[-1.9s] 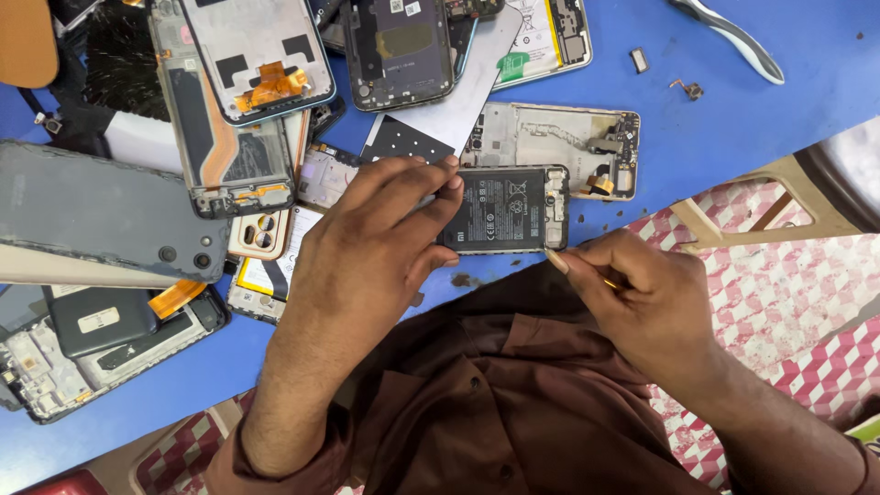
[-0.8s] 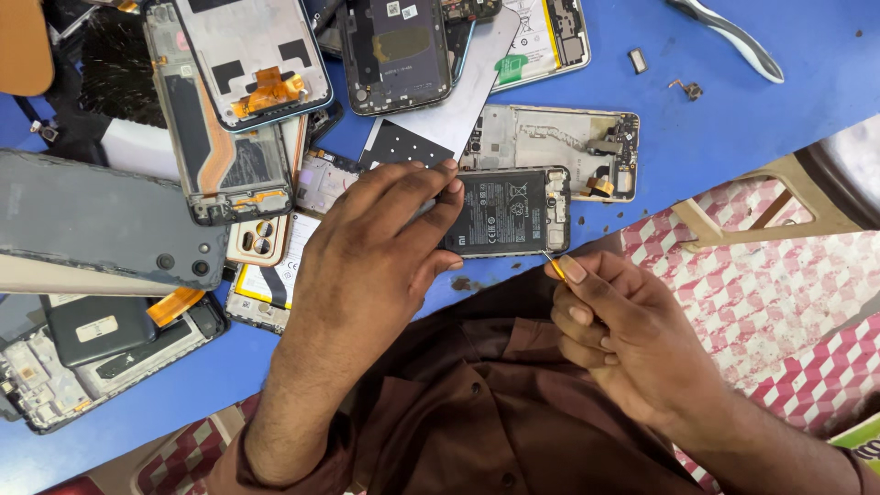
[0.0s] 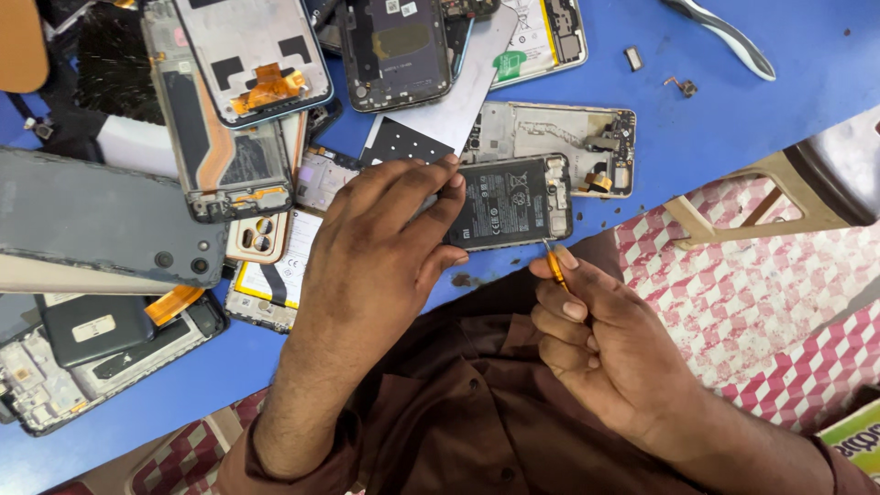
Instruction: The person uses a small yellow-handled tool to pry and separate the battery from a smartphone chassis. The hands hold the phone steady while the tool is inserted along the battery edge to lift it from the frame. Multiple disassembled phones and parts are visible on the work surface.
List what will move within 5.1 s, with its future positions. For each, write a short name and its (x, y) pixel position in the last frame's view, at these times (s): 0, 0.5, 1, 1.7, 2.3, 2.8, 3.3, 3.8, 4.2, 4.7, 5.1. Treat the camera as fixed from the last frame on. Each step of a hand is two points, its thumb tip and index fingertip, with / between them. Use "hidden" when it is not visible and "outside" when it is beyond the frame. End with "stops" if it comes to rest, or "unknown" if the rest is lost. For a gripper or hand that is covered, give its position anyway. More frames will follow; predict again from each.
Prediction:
right hand: (563, 272)/(539, 273) (563, 262)/(542, 278) (564, 264)/(535, 286) (567, 262)/(543, 290) (570, 263)/(549, 295) (570, 268)/(548, 296) (565, 266)/(542, 297) (572, 265)/(550, 296) (570, 265)/(546, 296) (570, 267)/(553, 301) (575, 269)/(559, 302)

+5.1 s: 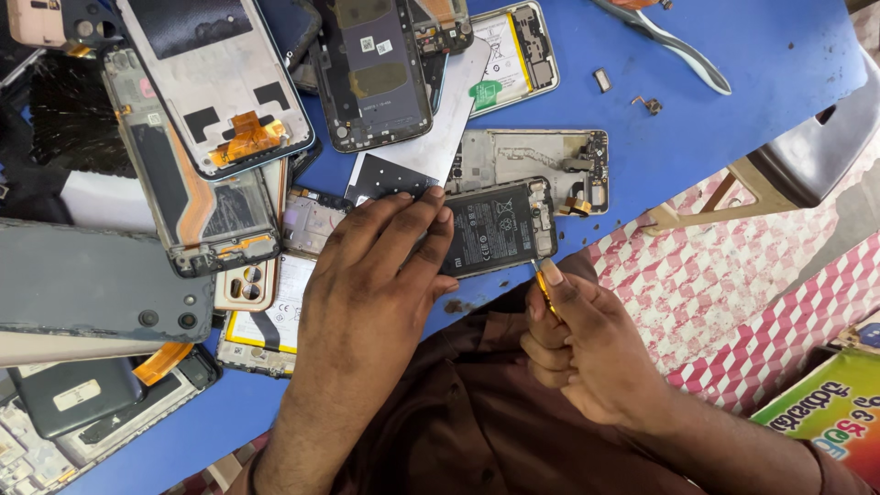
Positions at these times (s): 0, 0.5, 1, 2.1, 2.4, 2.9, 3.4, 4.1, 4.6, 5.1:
opened smartphone with black battery: (463, 232) (463, 233) (463, 231) (464, 239) (467, 229) (480, 226) (497, 224) (486, 227) (478, 230) (473, 232)
small yellow-handled screwdriver: (546, 292) (542, 286) (549, 291) (552, 276) (546, 273) (547, 277) (552, 280) (572, 273) (561, 263) (558, 257)
left hand: (457, 287)/(449, 217) (454, 285)/(447, 212) (454, 287)/(447, 212) (446, 291)/(446, 212) (525, 302)/(518, 200) (531, 272)/(532, 181) (542, 275)/(549, 187) (537, 282)/(542, 180) stops
right hand: (559, 284)/(547, 318) (553, 276)/(539, 310) (556, 271)/(547, 315) (561, 291)/(576, 284) (550, 293)/(567, 280) (563, 295)/(568, 280) (574, 302)/(569, 286) (562, 286)/(587, 272) (580, 266)/(580, 254) (570, 251)/(568, 237)

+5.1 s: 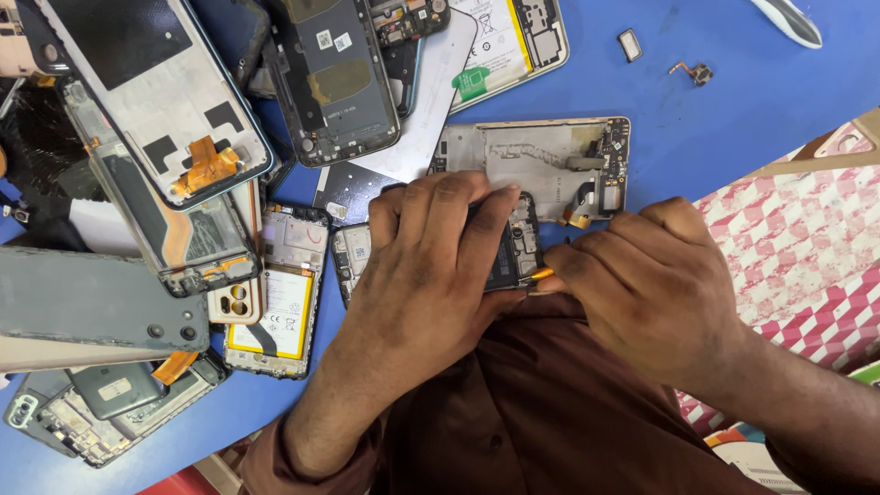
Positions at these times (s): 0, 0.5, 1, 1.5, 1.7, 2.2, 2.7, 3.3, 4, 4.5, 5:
opened smartphone with black battery: (440, 252) (438, 253) (433, 253) (431, 254) (422, 256) (426, 256) (430, 253) (430, 255) (428, 269) (440, 257) (446, 250)
small yellow-handled screwdriver: (543, 274) (540, 271) (535, 269) (531, 266) (524, 275) (519, 286) (528, 289) (531, 291) (542, 287) (543, 271) (557, 269)
left hand: (525, 304)/(509, 194) (519, 300)/(506, 194) (521, 297)/(500, 194) (511, 303)/(498, 194) (513, 293)/(491, 194) (491, 281)/(485, 207) (505, 289)/(489, 203) (490, 280)/(497, 248) (496, 266)/(482, 270) (475, 307)/(451, 203) (467, 300)/(457, 205)
right hand: (560, 265)/(556, 252) (534, 270)/(551, 259) (536, 261)/(547, 258) (534, 262)/(543, 258) (527, 282)/(545, 268) (565, 299)/(548, 277) (548, 309)/(543, 275) (542, 312)/(539, 277) (551, 300)/(557, 279) (590, 289)/(575, 270) (571, 290)/(582, 268)

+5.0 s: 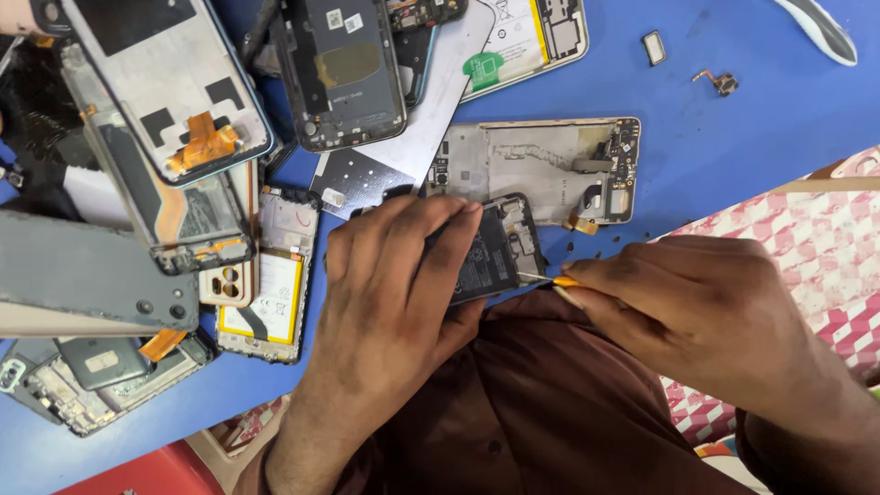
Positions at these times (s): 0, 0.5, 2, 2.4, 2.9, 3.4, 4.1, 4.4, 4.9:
opened smartphone with black battery: (454, 257) (455, 263) (454, 260) (441, 258) (448, 256) (443, 265) (437, 269) stops
small yellow-handled screwdriver: (565, 282) (558, 274) hidden (562, 259) (549, 260) (544, 263) stops
right hand: (578, 305)/(591, 283) (563, 292)/(576, 269) (588, 301)/(601, 283) (541, 274)/(576, 256) (533, 270)/(576, 271) (545, 284)/(587, 279) (527, 273)/(569, 269) (535, 271)/(566, 265) (526, 271)/(564, 263)

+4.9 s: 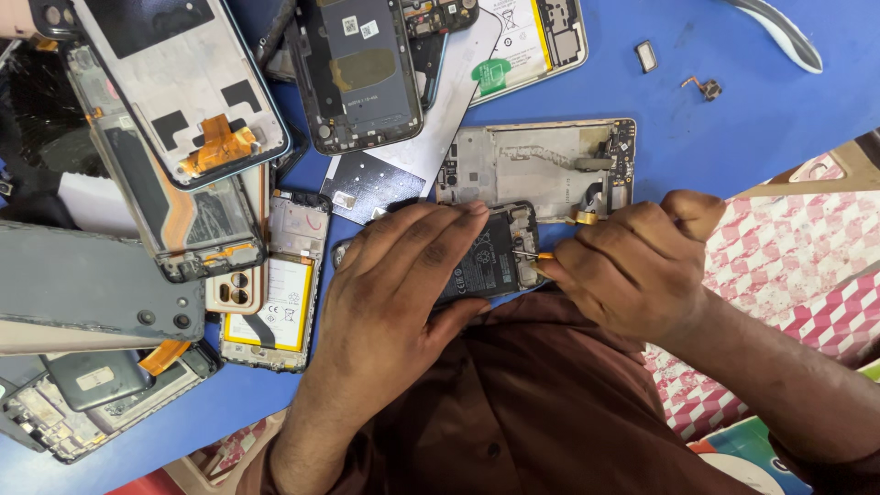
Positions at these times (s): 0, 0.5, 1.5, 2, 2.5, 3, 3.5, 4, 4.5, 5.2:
opened smartphone with black battery: (445, 260) (444, 260) (443, 264) (441, 265) (441, 269) (434, 269) (432, 266) (432, 269) (431, 271) (438, 279)
small yellow-handled screwdriver: (545, 256) (544, 258) (526, 258) (527, 257) (534, 260) (527, 262) stops
right hand: (529, 264)/(565, 254) (540, 263)/(572, 261) (542, 262)/(574, 278) (542, 263)/(574, 277) (537, 267)/(569, 282) (534, 265)/(564, 271) (534, 260)/(569, 269) (527, 264)/(567, 271) (533, 274)/(572, 285) (545, 277)/(579, 289)

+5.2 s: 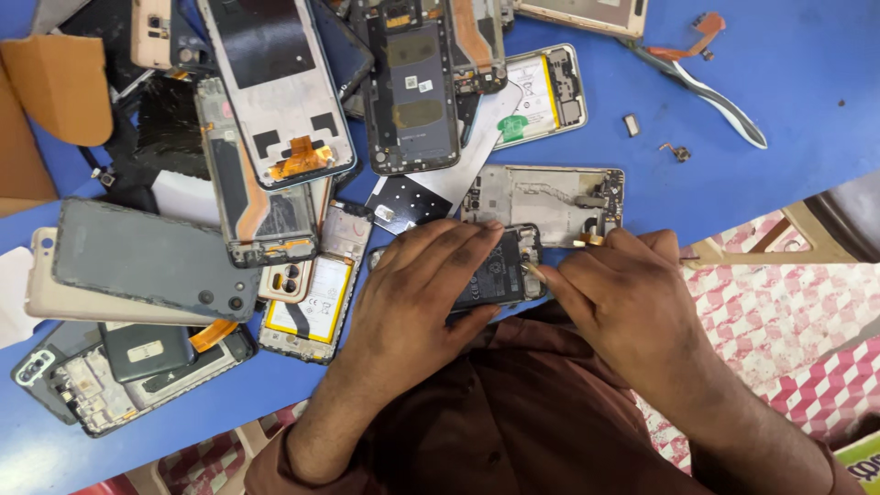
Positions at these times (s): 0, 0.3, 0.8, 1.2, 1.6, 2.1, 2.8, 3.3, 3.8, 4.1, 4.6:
small yellow-handled screwdriver: (531, 267) (537, 267) (538, 267) (535, 267) (537, 270) (539, 266) (557, 267) (564, 267) (565, 268) (560, 266) (548, 268)
right hand: (547, 281)/(573, 293) (550, 280)/(570, 287) (546, 278)/(576, 288) (543, 276)/(573, 285) (545, 274)/(579, 287) (546, 272)/(566, 276) (570, 252)/(584, 257) (577, 247)/(588, 253) (585, 249)/(587, 255) (573, 248)/(588, 262) (545, 252)/(585, 277)

